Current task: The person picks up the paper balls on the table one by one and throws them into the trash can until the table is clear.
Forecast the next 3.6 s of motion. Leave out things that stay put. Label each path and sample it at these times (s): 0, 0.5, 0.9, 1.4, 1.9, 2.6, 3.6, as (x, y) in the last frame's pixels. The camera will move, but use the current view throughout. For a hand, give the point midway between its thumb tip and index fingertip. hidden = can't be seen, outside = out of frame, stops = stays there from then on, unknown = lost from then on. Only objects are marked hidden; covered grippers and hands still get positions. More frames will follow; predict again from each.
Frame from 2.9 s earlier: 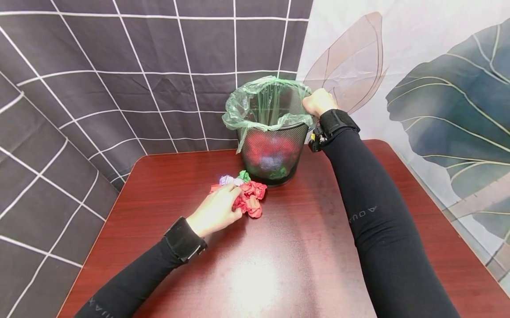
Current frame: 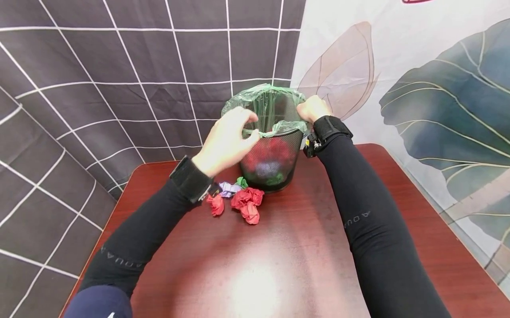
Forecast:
red crumpled paper ball: (250, 214) (250, 214) (250, 214) (255, 218) (255, 218) (256, 206) (259, 129)
left hand: (260, 127) (255, 192) (258, 214) (259, 220) (260, 218) (261, 209) (269, 130)

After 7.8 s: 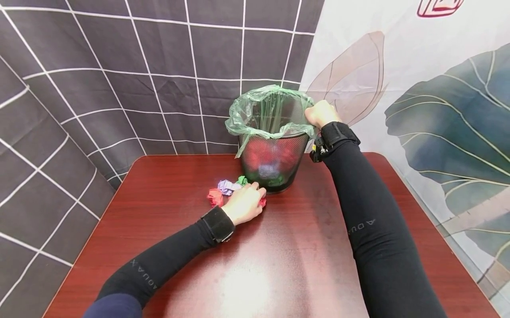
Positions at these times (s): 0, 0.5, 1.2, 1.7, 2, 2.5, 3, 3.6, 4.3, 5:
red crumpled paper ball: (261, 201) (268, 189) (281, 143) (279, 111) (281, 103) hidden hidden hidden hidden hidden
red crumpled paper ball: (215, 197) (215, 197) (215, 197) (215, 197) (215, 197) (215, 197) (215, 197) (215, 197) (215, 197) (224, 204)
left hand: (265, 201) (271, 190) (284, 144) (284, 109) (284, 100) (278, 102) (257, 132) (233, 187) (226, 201) (225, 201)

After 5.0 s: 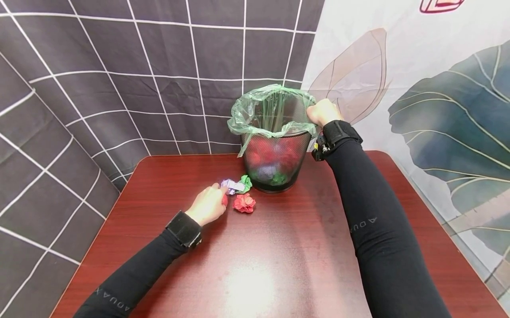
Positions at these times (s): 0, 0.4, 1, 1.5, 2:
red crumpled paper ball: (225, 201) (227, 194) (237, 180) (252, 153) (265, 117)
left hand: (228, 200) (232, 197) (247, 178) (260, 154) (271, 114)

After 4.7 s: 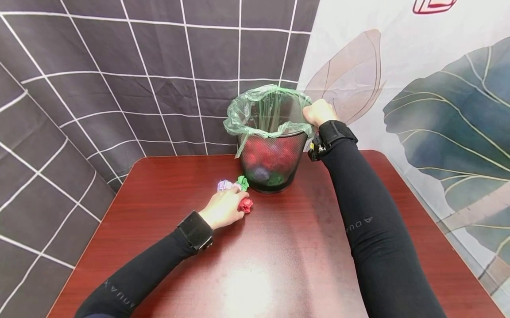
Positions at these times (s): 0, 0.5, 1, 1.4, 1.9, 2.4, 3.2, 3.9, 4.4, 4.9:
red crumpled paper ball: (245, 205) (244, 205) (249, 196) (255, 169) (264, 132) (272, 97) hidden hidden hidden hidden
left hand: (248, 206) (247, 206) (256, 197) (261, 171) (272, 132) (278, 95) (271, 109) (245, 174) (239, 184) (233, 186)

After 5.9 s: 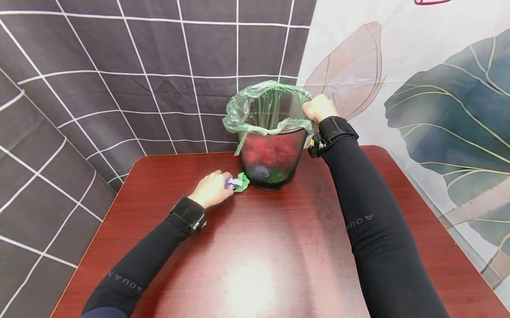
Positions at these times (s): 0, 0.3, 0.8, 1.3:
lavender crumpled paper ball: (232, 183) (233, 179) (242, 162) (251, 128)
left hand: (233, 186) (236, 180) (248, 162) (256, 126)

